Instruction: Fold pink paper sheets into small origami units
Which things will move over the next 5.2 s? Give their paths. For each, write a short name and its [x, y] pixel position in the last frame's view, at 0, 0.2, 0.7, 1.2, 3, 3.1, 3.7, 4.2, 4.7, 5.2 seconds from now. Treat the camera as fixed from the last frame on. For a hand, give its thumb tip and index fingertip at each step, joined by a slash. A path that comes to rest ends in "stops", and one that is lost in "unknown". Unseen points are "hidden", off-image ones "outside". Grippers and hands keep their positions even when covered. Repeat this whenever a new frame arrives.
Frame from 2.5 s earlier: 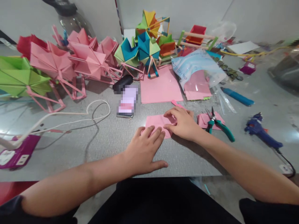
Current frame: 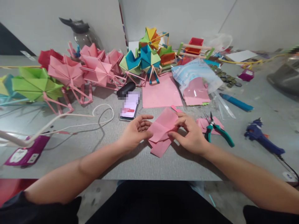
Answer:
folded pink origami paper: [163, 130] [164, 130] [167, 126] [166, 134] [160, 140] [160, 140] [162, 140] [161, 141] [161, 139] [163, 137]
left hand: [154, 133]/[153, 120] [154, 132]/[151, 118] [156, 135]/[156, 127] [153, 132]/[148, 129] unknown
right hand: [169, 132]/[173, 126] [168, 132]/[176, 112] [170, 133]/[178, 113] [172, 139]/[164, 137] [163, 143]/[164, 141] [163, 143]/[165, 142] [166, 152]/[161, 143] [164, 140]/[166, 140] [162, 152]/[165, 145] [167, 154]/[170, 150]

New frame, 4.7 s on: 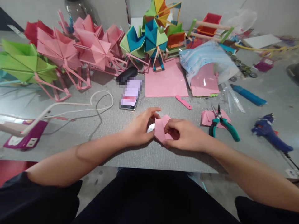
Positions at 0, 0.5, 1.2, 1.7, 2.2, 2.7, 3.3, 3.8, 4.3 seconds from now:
folded pink origami paper: [162, 129] [164, 128] [163, 126] [164, 126] [164, 125] [166, 124] stops
left hand: [157, 131]/[162, 112] [152, 128]/[158, 123] [153, 131]/[154, 134] [153, 131]/[155, 131] [153, 130]/[153, 120] [158, 129]/[157, 128] [159, 124]/[160, 121] [159, 125]/[161, 120] [158, 129]/[160, 120]
right hand: [163, 143]/[166, 136] [167, 145]/[171, 141] [170, 140]/[174, 141] [173, 139]/[175, 142] [168, 138]/[174, 139] [169, 137]/[174, 138] stops

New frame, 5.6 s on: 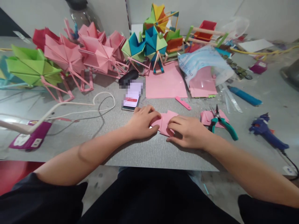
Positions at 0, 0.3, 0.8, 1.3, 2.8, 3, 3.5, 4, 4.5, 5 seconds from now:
folded pink origami paper: [165, 123] [165, 119] [164, 123] [164, 129] [165, 133] [165, 132] [170, 127] [168, 126] [165, 126] [162, 129]
left hand: [157, 127]/[159, 119] [156, 124]/[158, 120] [159, 126]/[165, 125] [160, 125]/[163, 126] [167, 137]/[163, 139] [166, 133]/[157, 140] [166, 132]/[158, 138] [161, 129]/[159, 129] [159, 125]/[158, 120] [156, 122]/[153, 110]
right hand: [167, 137]/[171, 134] [172, 126]/[171, 128] [175, 123]/[172, 126] [175, 125]/[172, 132] [172, 122]/[167, 125] [173, 121]/[168, 123] [165, 127]/[167, 125] [177, 110]/[180, 122] [169, 122]/[176, 125] [167, 131]/[169, 130]

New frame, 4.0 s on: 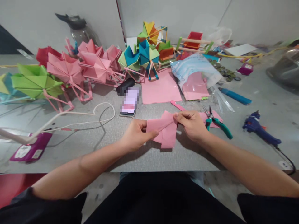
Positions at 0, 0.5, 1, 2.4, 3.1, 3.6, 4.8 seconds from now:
folded pink origami paper: [164, 129] [162, 130] [160, 133] [162, 121] [161, 121] [163, 120] [162, 129]
left hand: [158, 133]/[157, 133] [156, 129]/[155, 124] [153, 126]/[150, 115] [152, 123]/[147, 124] [150, 123]/[145, 124] [151, 125]/[146, 122] [155, 133]/[161, 132]
right hand: [171, 114]/[175, 125] [165, 125]/[173, 128] [164, 134]/[166, 134] [167, 122]/[170, 121] [168, 124]/[170, 122] [169, 124]/[171, 123] [167, 129]/[167, 130]

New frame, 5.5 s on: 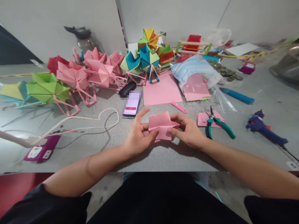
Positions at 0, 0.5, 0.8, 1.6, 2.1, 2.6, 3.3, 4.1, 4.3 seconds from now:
folded pink origami paper: [162, 127] [163, 126] [163, 127] [163, 128] [164, 120] [166, 124] [166, 131] [164, 135] [160, 134]
left hand: [161, 132]/[151, 112] [159, 130]/[158, 131] [159, 130]/[156, 135] [157, 127]/[155, 129] [168, 139]/[164, 124] [156, 128]/[158, 129] [158, 130]/[158, 130] [150, 129]/[154, 134] [155, 132]/[154, 131]
right hand: [166, 131]/[166, 122] [165, 128]/[171, 131] [165, 129]/[165, 130] [165, 128]/[167, 131] [164, 136]/[159, 127] [166, 128]/[166, 118] [165, 131]/[163, 129] [173, 131]/[167, 138] [174, 135]/[163, 141]

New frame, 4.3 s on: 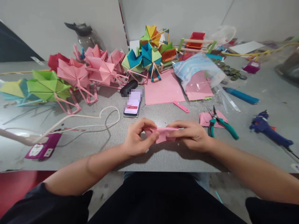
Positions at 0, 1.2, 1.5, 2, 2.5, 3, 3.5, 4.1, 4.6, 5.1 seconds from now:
folded pink origami paper: [162, 134] [164, 133] [166, 136] [166, 130] [163, 132] [165, 131] [164, 128] [164, 131] [167, 131] [167, 131]
left hand: [157, 132]/[156, 130] [163, 134]/[164, 137] [165, 137]/[165, 138] [159, 131]/[161, 132] [162, 134]/[163, 132] [160, 129]/[159, 128] [162, 132]/[158, 131] [163, 133]/[158, 134] [165, 130]/[159, 136] [167, 133]/[164, 133]
right hand: [176, 135]/[165, 141] [168, 133]/[166, 136] [167, 135]/[168, 138] [174, 127]/[174, 132] [171, 132]/[170, 136] [170, 129]/[172, 133] [168, 128]/[172, 130] [166, 133]/[168, 134] [163, 136]/[167, 138] [163, 131]/[168, 135]

